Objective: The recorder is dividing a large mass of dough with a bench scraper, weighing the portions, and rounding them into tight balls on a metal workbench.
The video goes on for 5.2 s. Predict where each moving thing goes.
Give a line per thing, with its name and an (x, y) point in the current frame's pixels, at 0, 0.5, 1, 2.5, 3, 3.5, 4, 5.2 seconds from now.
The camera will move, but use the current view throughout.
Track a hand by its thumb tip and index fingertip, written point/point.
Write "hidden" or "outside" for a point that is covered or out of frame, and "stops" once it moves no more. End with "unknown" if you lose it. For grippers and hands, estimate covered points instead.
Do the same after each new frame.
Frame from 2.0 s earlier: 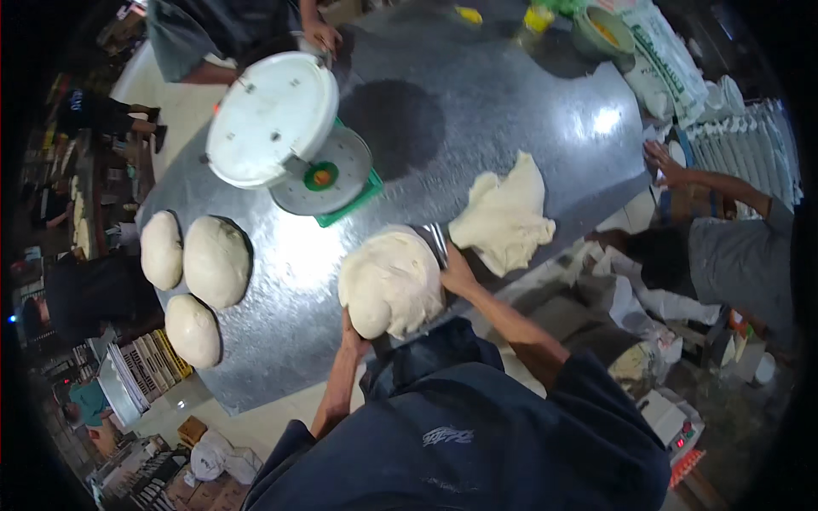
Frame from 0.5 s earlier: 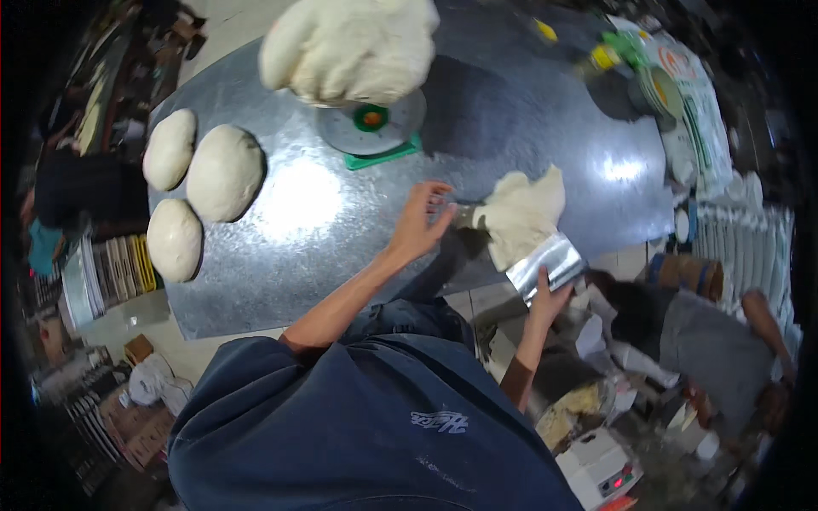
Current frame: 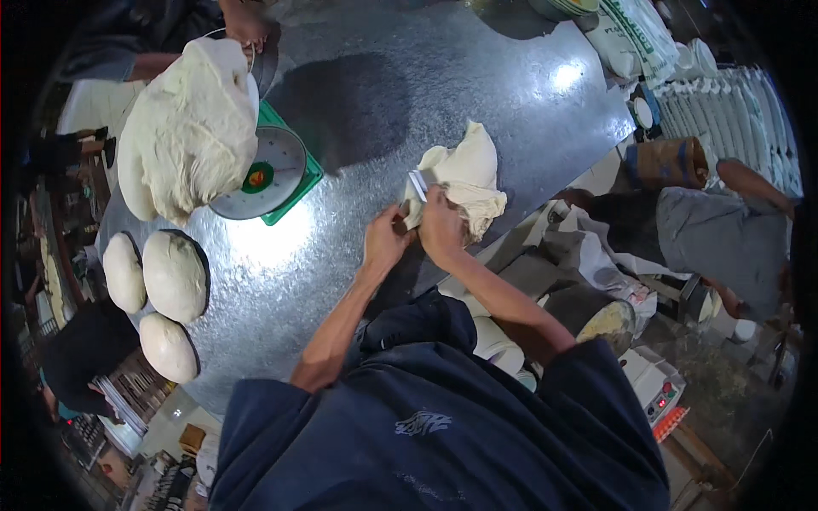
metal bench scraper: (417, 189) (416, 185) (491, 276) (420, 214) (448, 198) stops
large dough portion: (189, 132) (189, 132) (189, 132) (189, 132) (189, 132) (194, 134) (185, 216) (278, 317)
torn strip of dough: (412, 212) (162, 133) (136, 192) (136, 192) (136, 192) hidden hidden hidden
left hand: (413, 231)/(402, 220) (154, 128)/(152, 87) (263, 241)/(264, 230) (109, 238)/(106, 229) (270, 257)/(256, 250) (168, 124)/(146, 103) (238, 240)/(206, 221) (231, 353)/(233, 341)
right hand: (427, 209)/(438, 192) (413, 190)/(436, 167) (491, 268)/(513, 259) (414, 216)/(440, 193) (442, 201)/(472, 180) (207, 32)/(237, 16) (152, 392)/(120, 355) (229, 358)/(222, 327)

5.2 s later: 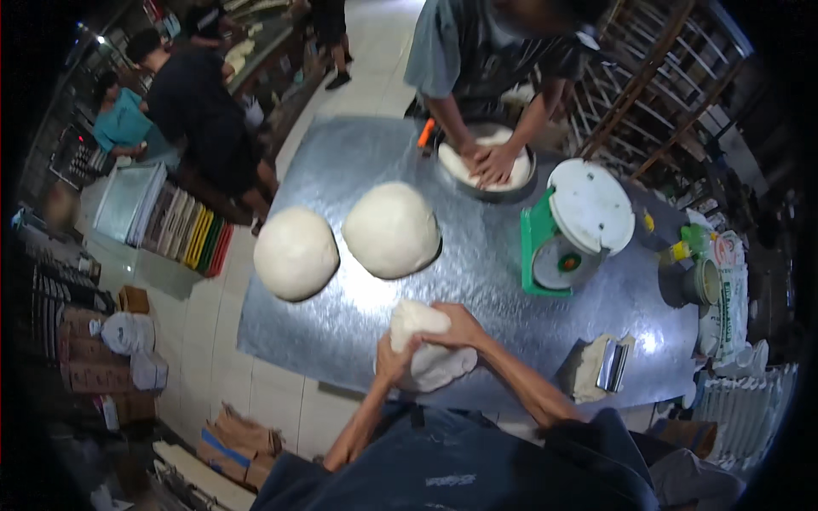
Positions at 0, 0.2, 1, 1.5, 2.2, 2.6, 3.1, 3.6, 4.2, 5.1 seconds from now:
metal bench scraper: (612, 365) (612, 365) (612, 365) (612, 365) (612, 365) (612, 365) (612, 365) (612, 365) (617, 362) (649, 360)
large dough portion: (428, 346) (450, 312) (393, 350) (392, 345) (454, 365) (438, 335) (420, 310) (345, 152) stops
green scale with white platter: (573, 234) (573, 234) (573, 234) (573, 234) (573, 234) (573, 234) (573, 234) (573, 234) (605, 242) (683, 307)
left hand: (420, 333)/(409, 326) (447, 337)/(436, 306) (340, 412)/(358, 415) (398, 318)/(372, 286) (457, 414)/(440, 390) (344, 351)/(335, 343) (355, 275)/(381, 272) (350, 230)/(345, 218) (593, 261)/(591, 241) (615, 373)/(616, 357)
right hand: (417, 335)/(425, 310) (460, 334)/(471, 299) (523, 248)/(526, 248) (399, 335)/(433, 301) (464, 415)/(476, 392) (520, 303)/(519, 299) (477, 264)/(446, 271) (440, 200)/(444, 202) (609, 367)/(624, 372) (637, 369)/(647, 367)

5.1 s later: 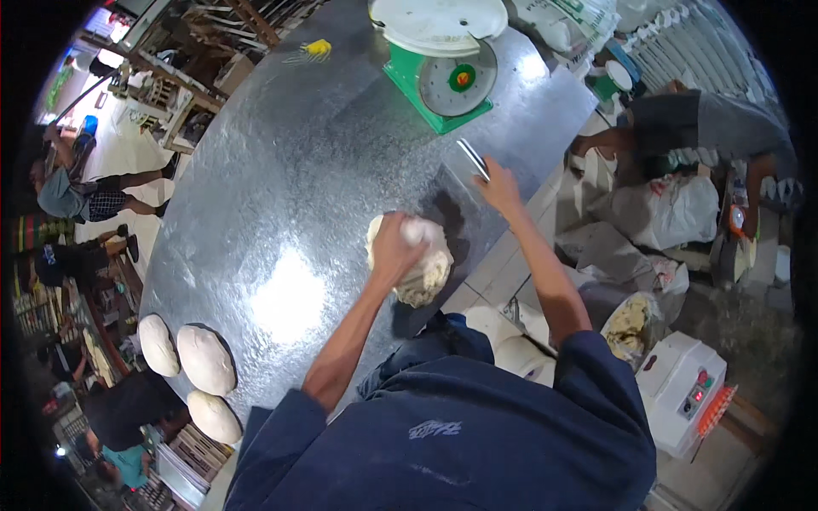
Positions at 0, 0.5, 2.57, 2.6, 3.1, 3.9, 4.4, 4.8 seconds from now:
metal bench scraper: (470, 162) (455, 216) (331, 372) (337, 370) (358, 352) (337, 359) (320, 343) (332, 355)
ragged dough mass: (413, 259) (389, 309) (314, 366) stops
small dough ball: hidden (337, 380) (274, 405) (272, 405) (278, 406) (281, 410) (304, 399) (291, 402)
left hand: (424, 245)/(407, 227) (348, 372)/(330, 373) (257, 402)/(256, 402) (260, 400)/(258, 399) (277, 408)/(268, 407) (289, 409)/(273, 416) (297, 393)/(290, 394) (297, 400)/(278, 404)
right hand: (471, 182)/(484, 163) (447, 231)/(460, 202) (329, 377)/(332, 357) (335, 376)/(339, 355) (357, 362)/(364, 339) (336, 370)/(339, 340) (322, 355)/(325, 332) (330, 366)/(334, 343)

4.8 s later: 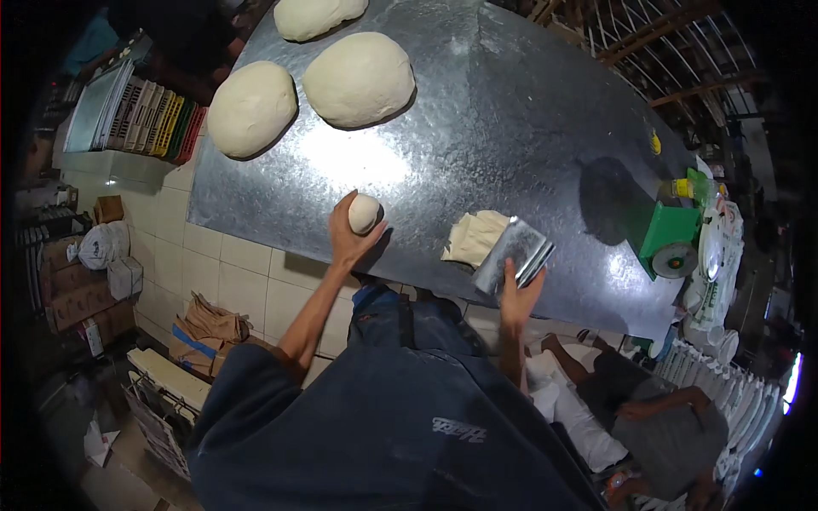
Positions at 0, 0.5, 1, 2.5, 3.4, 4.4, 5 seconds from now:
metal bench scraper: (514, 257) (517, 241) (498, 212) (506, 227) (533, 204) (488, 226) (505, 253)
small dough ball: (364, 213) (366, 219) (289, 196) stops
small dough ball: hidden hidden hidden (342, 236) (235, 199) stops
small dough ball: hidden hidden hidden hidden (500, 212) (461, 209) (436, 254)
left hand: (377, 222)/(355, 198) (378, 224)/(353, 205) (410, 188)/(404, 177) (353, 243)/(336, 224) (500, 217)/(505, 203) (461, 208)/(449, 197) (445, 256)/(444, 245)
right hand: (512, 261)/(530, 254) (508, 250)/(536, 240) (490, 229)/(506, 220) (498, 234)/(522, 225) (526, 210)/(545, 214) (482, 228)/(505, 227) (501, 257)/(524, 248)

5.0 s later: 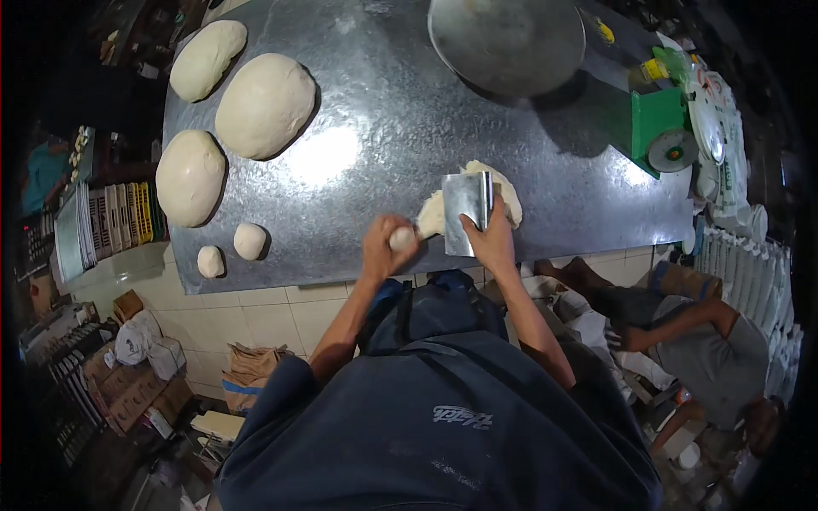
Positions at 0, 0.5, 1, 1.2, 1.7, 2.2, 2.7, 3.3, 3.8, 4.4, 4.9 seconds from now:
metal bench scraper: (468, 212) (498, 231) (444, 155) (450, 172) (440, 215) (505, 244) (535, 213) (510, 263) (507, 184) (487, 169) (459, 190)
small dough ball: (401, 238) (299, 205) stops
small dough ball: hidden hidden hidden (428, 226) (405, 226) (387, 189) (418, 231) (409, 236) (338, 157) stops
small dough ball: hidden hidden hidden hidden hidden hidden hidden hidden hidden (443, 210) (421, 190)
left hand: (412, 236)/(406, 227) (295, 198)/(281, 187) (425, 185)/(421, 170) (418, 221)/(415, 211) (406, 226)/(392, 221) (393, 185)/(387, 177) (426, 227)/(412, 205) (410, 233)/(401, 216) (342, 144)/(327, 136) (434, 209)/(432, 194) (425, 200)/(404, 195)
right hand: (465, 218)/(489, 199) (496, 241)/(514, 227) (443, 177)/(454, 162) (450, 185)/(467, 166) (431, 228)/(456, 214) (498, 240)/(527, 234) (532, 213)/(552, 205) (509, 260)/(535, 251) (502, 199)/(519, 183) (479, 174)/(500, 163) (439, 199)/(465, 195)

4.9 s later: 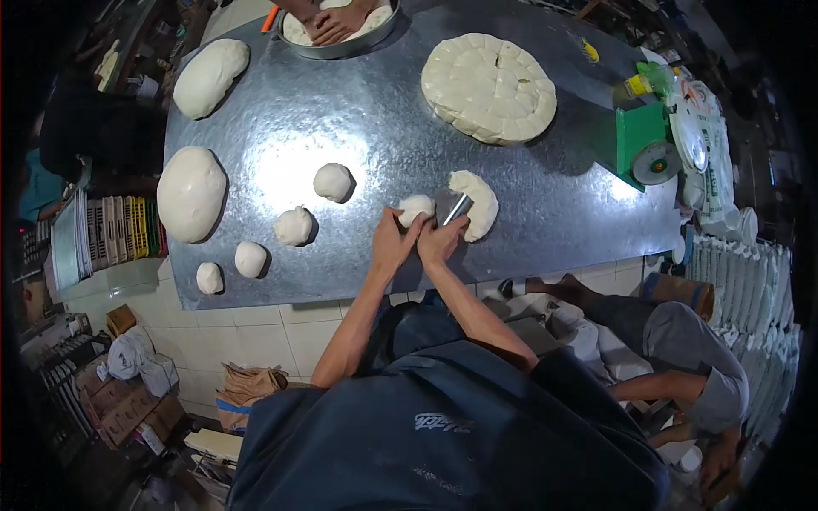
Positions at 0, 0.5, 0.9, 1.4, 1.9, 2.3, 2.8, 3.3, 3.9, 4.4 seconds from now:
metal bench scraper: (451, 211) (484, 242) (487, 196) (486, 239) (468, 215) (436, 191) (403, 229) (469, 247) (498, 179) (488, 195)
small dough ball: (415, 211) (370, 242) (343, 276) (242, 223) (235, 226) stops
small dough ball: hidden (438, 237) (438, 237) (438, 237) (438, 237) (441, 242) (382, 254) (270, 184) (279, 183) (279, 183)
left hand: (420, 220)/(399, 216) (369, 229)/(358, 224) (356, 272)/(335, 262) (245, 220)/(224, 209) (381, 225)/(372, 215) (435, 240)/(436, 222) (402, 261)/(375, 254) (293, 199)/(284, 179) (466, 161)/(469, 153) (422, 216)/(419, 199)
right hand: (432, 220)/(457, 216) (476, 244)/(499, 231) (482, 202)/(504, 185) (483, 240)/(509, 228) (483, 231)/(483, 215) (440, 210)/(448, 186) (402, 245)/(420, 226) (467, 242)/(489, 232) (479, 192)/(503, 189) (483, 197)/(506, 196)

